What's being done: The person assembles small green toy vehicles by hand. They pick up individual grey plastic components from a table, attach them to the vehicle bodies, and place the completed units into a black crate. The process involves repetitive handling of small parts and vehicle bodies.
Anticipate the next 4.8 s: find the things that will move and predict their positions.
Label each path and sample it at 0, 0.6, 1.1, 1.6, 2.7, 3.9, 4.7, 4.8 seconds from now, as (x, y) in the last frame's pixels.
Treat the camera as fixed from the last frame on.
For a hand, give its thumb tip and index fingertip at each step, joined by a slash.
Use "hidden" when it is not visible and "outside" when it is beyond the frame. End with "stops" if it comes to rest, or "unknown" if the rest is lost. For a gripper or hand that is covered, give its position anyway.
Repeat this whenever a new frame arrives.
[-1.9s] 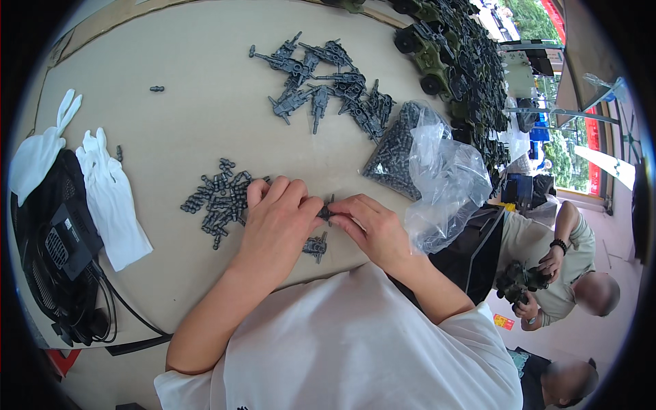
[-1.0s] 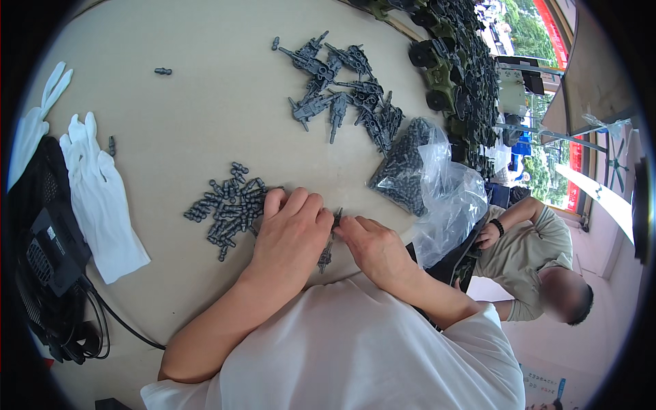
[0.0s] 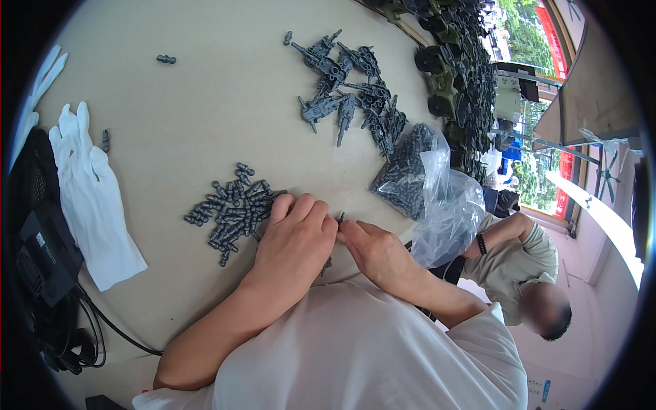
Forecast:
grey toy machine gun: (338, 222) (341, 224) (338, 225) (338, 223) (342, 237) (339, 231) (362, 262) (362, 262)
grey toy machine gun: (345, 115) (345, 115) (345, 115) (345, 115) (345, 115) (345, 115) (345, 99) (346, 102)
left hand: (324, 240)/(325, 227) (319, 238)/(322, 232) (316, 240)/(320, 233) (321, 240)/(325, 223) (316, 237)/(320, 224) (312, 239)/(318, 226) (331, 119)/(332, 100) (329, 121)/(330, 101)
right hand: (342, 242)/(348, 235) (342, 238)/(354, 235) (344, 239)/(350, 234) (347, 239)/(350, 234) (331, 227)/(340, 221) (337, 229)/(336, 223) (376, 205)/(370, 195) (380, 207)/(374, 196)

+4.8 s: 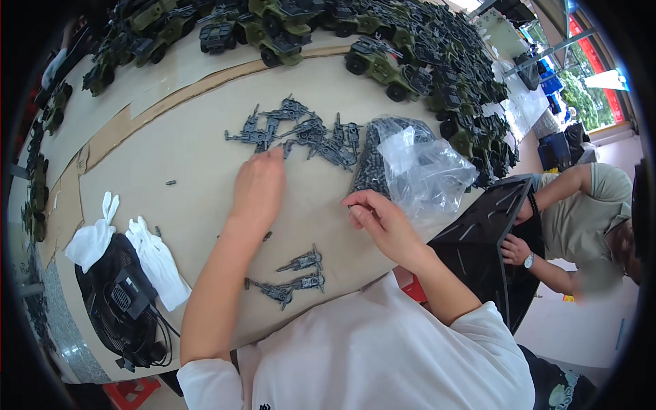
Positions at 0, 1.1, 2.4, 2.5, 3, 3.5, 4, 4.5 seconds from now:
grey toy machine gun: (284, 151) (323, 231) (334, 226) (335, 227) (331, 225) (334, 230) (305, 251) (304, 256)
small grey plastic peg: (350, 206) (331, 229) hidden hidden hidden hidden hidden hidden
left hand: (284, 169)/(278, 155) (321, 241)/(319, 225) (326, 243)/(325, 229) (325, 244)/(325, 230) (325, 242)/(323, 227) (327, 245)/(325, 230) (296, 264)/(298, 245) (238, 197)/(233, 188)
right hand: (353, 213)/(346, 207) (339, 235)/(336, 226) (355, 239)/(349, 233) (357, 239)/(350, 233) (349, 235)/(356, 230) (350, 239)/(350, 232) (317, 219)/(317, 213) (276, 236)/(275, 226)

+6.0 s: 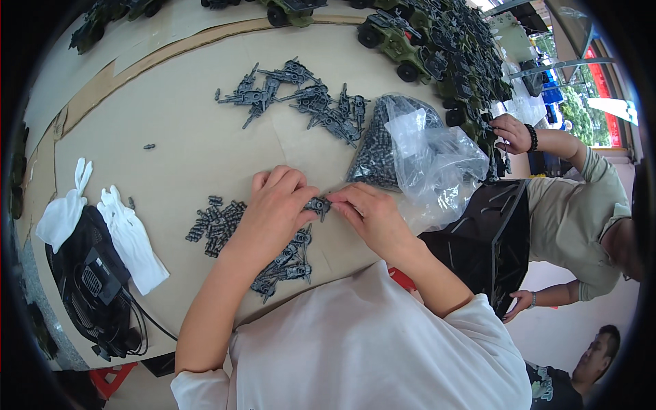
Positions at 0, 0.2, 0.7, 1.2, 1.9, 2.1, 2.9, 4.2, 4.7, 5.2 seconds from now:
grey toy machine gun: (316, 205) (316, 205) (319, 203) (319, 204) (322, 201) (322, 202) (313, 150) (387, 220) (340, 210) (356, 175)
green toy military vehicle: hidden hidden hidden hidden hidden hidden hidden (290, 173) (281, 172) (275, 167)
left hand: (311, 218)/(316, 195) (314, 219)/(317, 197) (317, 218)/(317, 197) (312, 217)/(312, 203) (318, 220)/(314, 207) (316, 220)/(313, 208) (304, 170)/(301, 152) (331, 240)/(315, 190) (340, 210)/(329, 216) (335, 248)/(325, 182)
right hand: (338, 208)/(334, 198) (334, 210)/(331, 202) (339, 209)/(347, 201) (334, 214)/(343, 209) (347, 217)/(341, 211) (344, 218)/(340, 210) (330, 162)/(321, 119) (396, 201)/(374, 188) (365, 236)/(358, 203) (364, 204)/(362, 183)

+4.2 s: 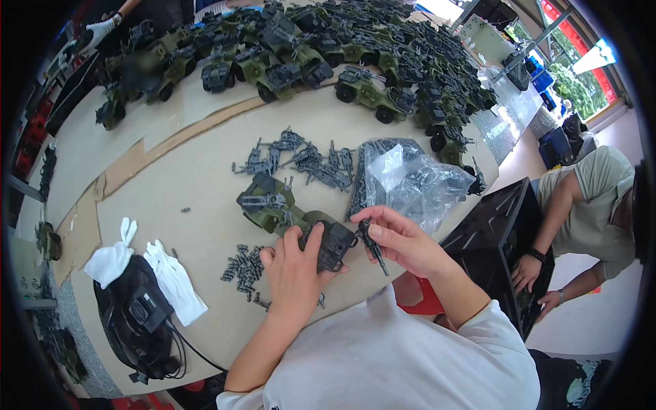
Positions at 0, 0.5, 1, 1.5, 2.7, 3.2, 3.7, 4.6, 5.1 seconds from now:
grey toy machine gun: (371, 243) (329, 239) (343, 212) (339, 236) (326, 211) (332, 211) (356, 229) (355, 249) (372, 292)
green toy military vehicle: (295, 220) (283, 219) (281, 217) (283, 206) (270, 203) (282, 206) (286, 211) (275, 220) (291, 269)
left hand: (337, 270)/(316, 230) (329, 240)/(323, 246) (336, 273)/(320, 222) (336, 264)/(322, 230) (317, 240)/(256, 201) (256, 206)/(277, 198) (271, 213)/(277, 194) (263, 237)/(258, 204) (302, 275)/(301, 252)
right hand: (373, 226)/(358, 220) (351, 257)/(343, 233) (350, 234)/(351, 218) (344, 255)/(342, 226) (317, 206)/(327, 201) (327, 206)/(322, 207) (364, 236)/(344, 225) (378, 230)/(341, 220) (368, 224)/(315, 256)

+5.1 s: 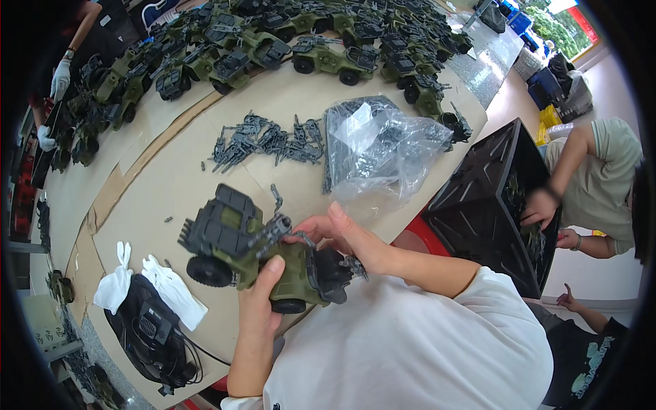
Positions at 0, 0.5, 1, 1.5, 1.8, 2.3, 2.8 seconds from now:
grey toy machine gun: (355, 266) (366, 266) (368, 272) (411, 244) (442, 221) hidden hidden
green toy military vehicle: (269, 256) (274, 256) (279, 263) (256, 263) (330, 186) (474, 99) hidden
left hand: (276, 262)/(276, 237) (301, 269)/(286, 250) (308, 283)/(294, 259) (262, 272)/(260, 246) (280, 275)/(251, 190) (205, 244)/(189, 221) (178, 165)/(171, 158)
right hand: (335, 196)/(292, 238) (353, 201)/(319, 231) (347, 212)/(325, 233) (332, 255)/(303, 227) (414, 261)/(391, 171) (475, 108)/(488, 104) (460, 88)/(459, 73)

